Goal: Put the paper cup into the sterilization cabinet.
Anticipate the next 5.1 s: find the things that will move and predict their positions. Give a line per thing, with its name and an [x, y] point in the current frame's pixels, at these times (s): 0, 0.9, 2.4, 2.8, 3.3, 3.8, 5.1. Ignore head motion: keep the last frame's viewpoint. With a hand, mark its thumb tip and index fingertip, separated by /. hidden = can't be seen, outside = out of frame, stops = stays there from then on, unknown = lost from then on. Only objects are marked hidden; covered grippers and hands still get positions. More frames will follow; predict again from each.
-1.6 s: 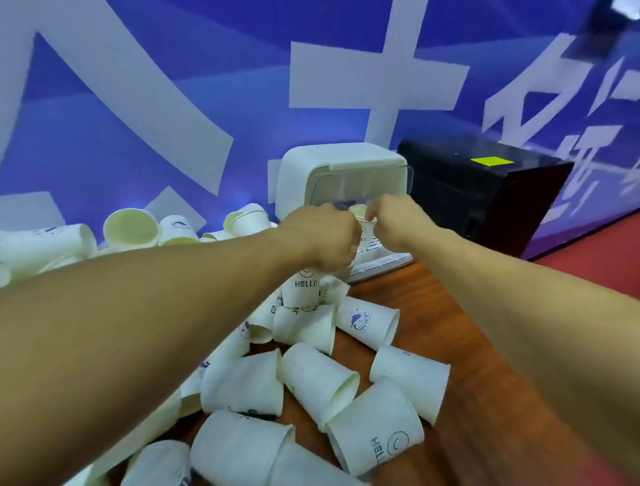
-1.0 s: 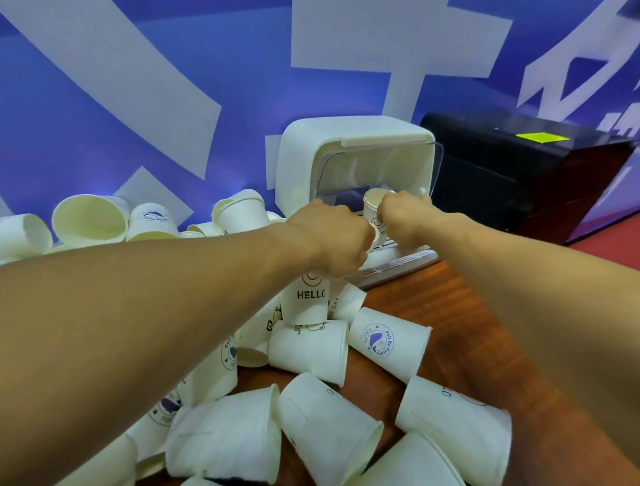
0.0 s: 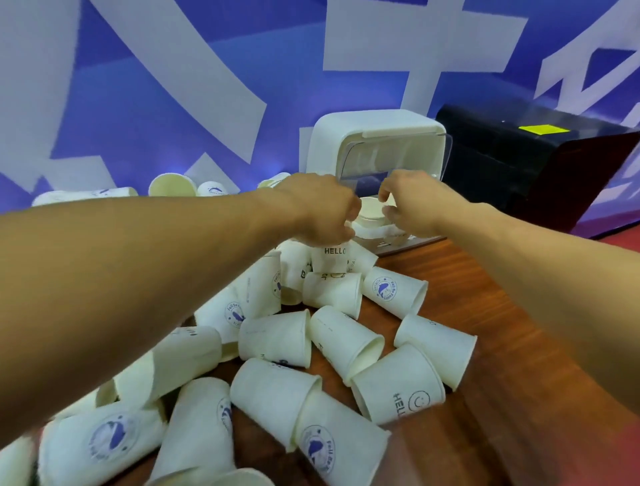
white paper cup: hidden hidden [194, 261] [367, 167] [383, 176] [383, 207] [372, 203]
white paper cup: hidden hidden [263, 213] [411, 132] [417, 161] [396, 203] [404, 203]
left hand: [356, 228]/[355, 214] [150, 405]/[147, 369] [223, 233]/[232, 223] [355, 156]/[355, 157] [360, 179]/[365, 181] [369, 194]/[375, 196] [270, 182]/[265, 179]
right hand: [383, 207]/[382, 199] [212, 320]/[212, 283] [269, 214]/[267, 195] [417, 140]/[417, 131] [423, 166]/[420, 164] [409, 201]/[404, 209] [326, 232]/[324, 223]

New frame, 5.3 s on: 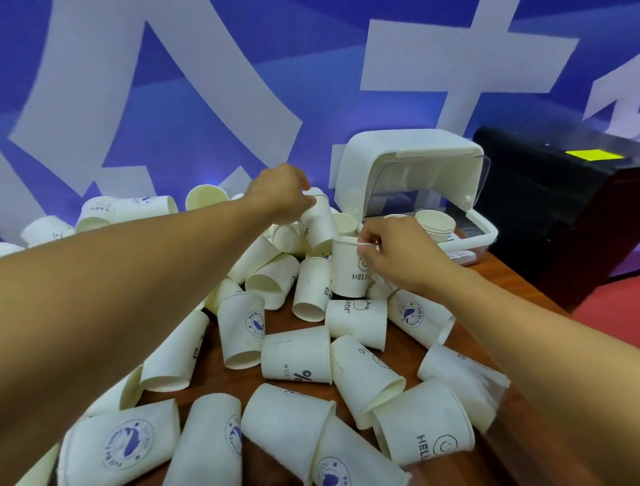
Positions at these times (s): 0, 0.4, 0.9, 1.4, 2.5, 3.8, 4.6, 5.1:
white paper cup: [318, 220] [318, 224] [367, 190] [418, 186] [409, 229] [401, 227] stops
HELLO smiley paper cup: [351, 267] [358, 242] [424, 195] [462, 187] [430, 224] [436, 223] stops
white paper cup with black print: hidden hidden hidden hidden hidden [193, 279] [216, 250] [306, 208]
HELLO smiley paper cup: hidden hidden hidden hidden hidden [233, 252] [239, 232] [353, 205]
left hand: [315, 196]/[307, 184] [318, 201]/[310, 199] [358, 165]/[367, 168] [419, 179]/[420, 176] [401, 227]/[404, 230] [240, 249]/[233, 238] [213, 228]/[233, 214] [280, 175]/[291, 176]
right hand: [362, 246]/[360, 250] [373, 223]/[374, 227] [439, 186]/[440, 190] [463, 187]/[469, 185] [442, 230]/[427, 227] [256, 245]/[266, 237] [269, 225]/[277, 223] [363, 198]/[372, 199]

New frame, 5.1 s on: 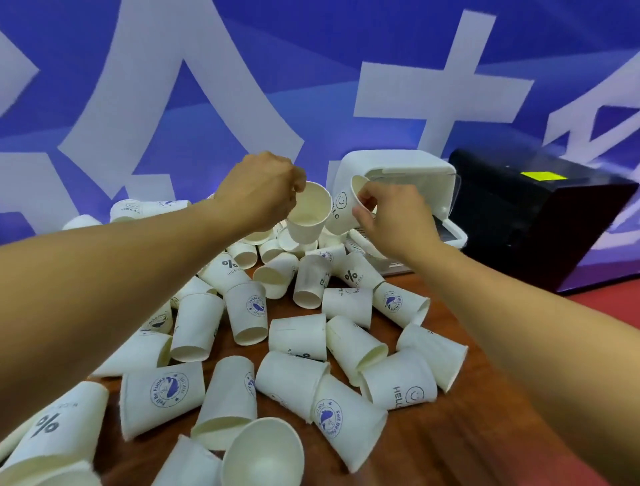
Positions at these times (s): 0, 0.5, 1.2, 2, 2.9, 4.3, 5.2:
white paper cup with black print: [308, 211] [352, 196] [389, 201] [390, 229] hidden [385, 234] [385, 234]
HELLO smiley paper cup: [347, 206] [424, 186] [422, 206] [412, 228] stops
Beer print paper cup: hidden hidden hidden hidden hidden [179, 238] [260, 182]
blue whale logo paper cup: [255, 219] [255, 219] [255, 219] [255, 219] hidden [251, 221] [336, 168]
left hand: [290, 185]/[298, 186] [318, 188]/[337, 179] [384, 203]/[391, 203] [379, 224]/[384, 222] [261, 211]/[250, 204] [170, 227]/[160, 213] [250, 169]/[247, 165]
right hand: [354, 204]/[361, 205] [432, 188]/[439, 183] [431, 210]/[429, 206] [431, 233]/[422, 229] [334, 203]/[333, 197] [261, 239]/[263, 225] [363, 189]/[359, 157]

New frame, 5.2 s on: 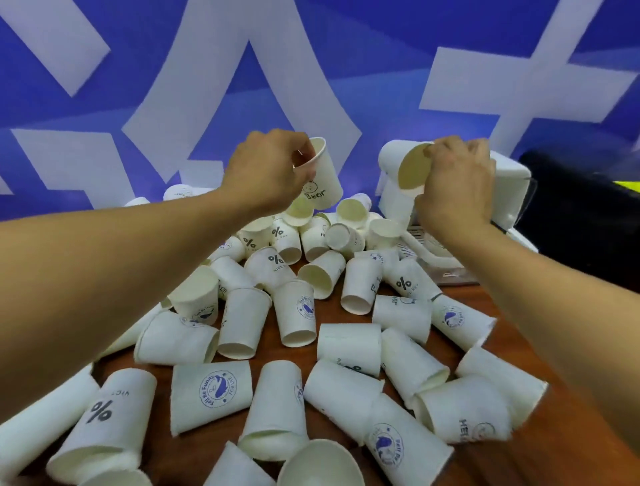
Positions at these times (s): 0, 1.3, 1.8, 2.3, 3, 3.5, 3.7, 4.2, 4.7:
Beer print paper cup: [320, 175] [455, 211] [456, 221] [451, 234] [445, 231] stops
blue whale logo paper cup: [405, 164] [485, 215] [477, 232] stops
cartoon print paper cup: [283, 201] [283, 201] [283, 201] [283, 201] [296, 200] [305, 200] [308, 200] [347, 167] [469, 174]
blue whale logo paper cup: [353, 209] [353, 209] [353, 209] [353, 209] [353, 209] [350, 209] [349, 203] [393, 161] [501, 180]
left hand: [315, 161]/[311, 156] [454, 201]/[456, 201] [444, 214]/[454, 213] [438, 228]/[447, 224] [321, 214]/[321, 207] [323, 218]/[321, 207] [323, 212]/[311, 210] [327, 166]/[355, 134] [448, 168]/[451, 172]
right hand: [435, 190]/[435, 154] [495, 215]/[494, 216] [499, 243]/[490, 245] [487, 240]/[486, 239] [378, 215]/[375, 200] [351, 213]/[356, 210] [354, 208]/[359, 200] [411, 171]/[416, 167] [517, 184]/[526, 175]

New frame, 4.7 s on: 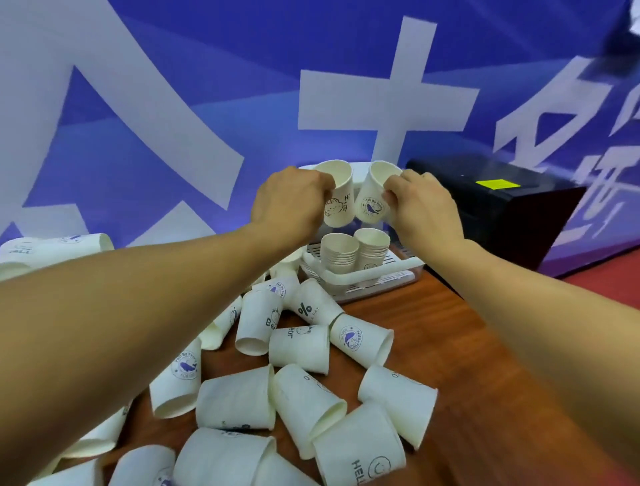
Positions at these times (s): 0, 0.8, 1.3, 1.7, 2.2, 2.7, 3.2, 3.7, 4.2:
cartoon print paper cup: [336, 192] [348, 239] [346, 246] [330, 250] [301, 257] hidden hidden hidden hidden
blue whale logo paper cup: [376, 192] [369, 237] [368, 239] [381, 237] [381, 237] hidden hidden hidden hidden
HELLO smiley paper cup: [4, 261] [4, 261] [4, 261] [4, 261] [3, 257] [2, 254] [1, 251] [2, 234] [229, 193]
blue whale logo paper cup: [72, 248] [72, 248] [72, 248] [72, 248] [65, 251] [58, 254] [63, 263] [84, 223] [282, 191]
left hand: [317, 188]/[322, 191] [324, 234]/[342, 232] [333, 247]/[344, 233] [261, 248]/[263, 231] [26, 277]/[33, 267] [4, 255]/[2, 244] [44, 271]/[15, 231] [22, 212]/[26, 209] [224, 184]/[229, 195]
right hand: [385, 197]/[392, 187] [388, 245]/[380, 243] [377, 252]/[377, 241] [301, 234]/[304, 218] [118, 249]/[124, 227] [61, 262]/[52, 234] [56, 259]/[38, 243] [110, 225]/[98, 217] [297, 182]/[309, 184]

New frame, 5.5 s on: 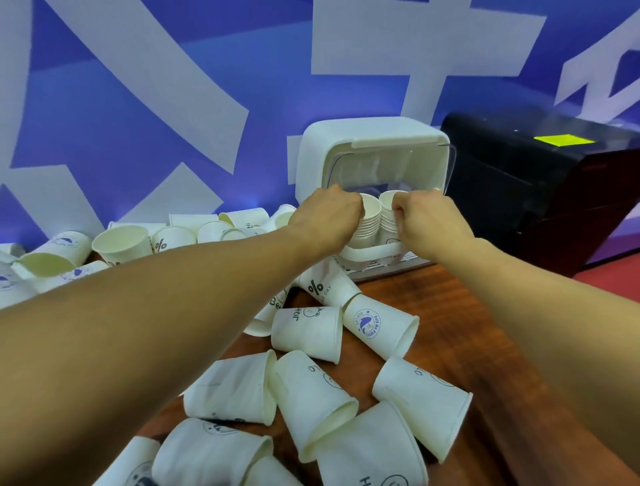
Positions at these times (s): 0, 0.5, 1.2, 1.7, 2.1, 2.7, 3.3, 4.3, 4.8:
HI cartoon paper cup: hidden hidden outside outside outside outside outside [293, 271] [324, 178]
blue whale logo paper cup: outside outside outside outside outside outside outside [365, 237] [410, 152]
left hand: [343, 212]/[357, 205] [217, 237]/[216, 212] outside outside outside outside outside [313, 256]/[307, 249] [330, 166]/[330, 162]
right hand: [403, 213]/[402, 216] [242, 213]/[257, 204] outside outside/[8, 262] outside outside outside [349, 230]/[337, 209] [403, 155]/[396, 144]

